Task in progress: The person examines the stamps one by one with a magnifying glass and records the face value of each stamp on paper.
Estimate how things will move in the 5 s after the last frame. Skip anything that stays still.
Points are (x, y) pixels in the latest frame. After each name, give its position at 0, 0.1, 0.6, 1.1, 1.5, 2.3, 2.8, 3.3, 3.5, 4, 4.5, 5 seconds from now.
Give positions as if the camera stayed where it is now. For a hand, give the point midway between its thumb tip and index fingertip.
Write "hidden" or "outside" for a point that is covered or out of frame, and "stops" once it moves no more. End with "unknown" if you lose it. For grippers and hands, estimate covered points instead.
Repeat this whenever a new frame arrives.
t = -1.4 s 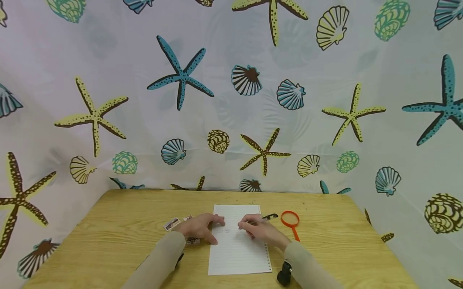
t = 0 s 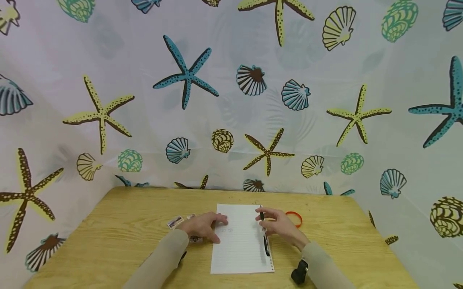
black pen: (265, 232) (265, 232) (269, 231) (277, 230) stops
right hand: (243, 209) (244, 210) (249, 213) (255, 212) (256, 214) (256, 215) (256, 215) (257, 212) (259, 209) (269, 211) (274, 220) (274, 223)

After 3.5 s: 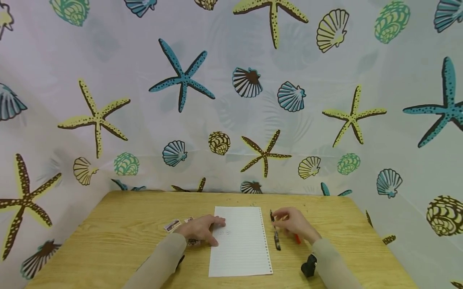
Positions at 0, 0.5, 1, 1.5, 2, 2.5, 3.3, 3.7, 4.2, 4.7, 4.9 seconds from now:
red magnifying glass: (294, 229) (294, 229) (294, 229) (290, 224) (290, 222) (294, 219) (278, 216) (266, 213) (247, 216) (227, 225) (221, 226)
left hand: (212, 224) (208, 217) (198, 212) (189, 212) (179, 213) (167, 222) (159, 231) stops
right hand: (257, 211) (266, 213) (272, 222) (272, 225) (273, 223) (273, 219) (264, 217) (255, 216) (243, 219) (226, 223) (221, 224)

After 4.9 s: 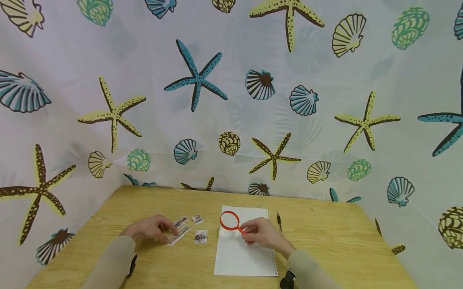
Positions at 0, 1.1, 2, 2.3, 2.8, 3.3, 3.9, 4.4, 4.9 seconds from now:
red magnifying glass: (233, 224) (206, 233) (187, 243) (181, 246) (177, 249) (178, 248) (186, 246) (214, 228) (241, 218)
left hand: (168, 228) (167, 228) (168, 228) (166, 228) (166, 229) (165, 229) (170, 227) (172, 219) (191, 209)
right hand: (228, 223) (205, 232) (190, 240) (184, 242) (183, 243) (184, 242) (192, 240) (209, 231) (228, 223)

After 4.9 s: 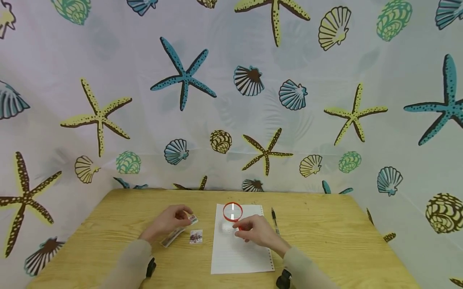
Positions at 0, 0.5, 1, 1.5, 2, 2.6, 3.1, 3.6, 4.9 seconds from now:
red magnifying glass: (235, 216) (251, 216) (266, 217) (275, 218) (282, 218) (289, 222) (293, 222) (296, 222) (296, 221)
left hand: (185, 210) (200, 213) (211, 215) (215, 217) (217, 220) (216, 224) stops
right hand: (222, 222) (236, 222) (248, 222) (256, 223) (262, 222) (268, 226) (273, 226) (275, 226) (264, 218)

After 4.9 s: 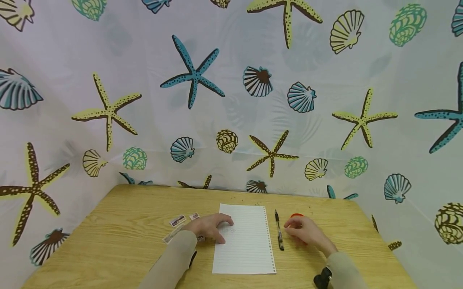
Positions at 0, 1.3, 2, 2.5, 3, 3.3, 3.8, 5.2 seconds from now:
black pen: (279, 230) (281, 231) (283, 229) (281, 225) (280, 219) (277, 217) (268, 216) (261, 218)
right hand: (267, 219) (259, 220) (260, 217) (259, 208) (254, 210) (249, 206) (240, 210) (232, 217)

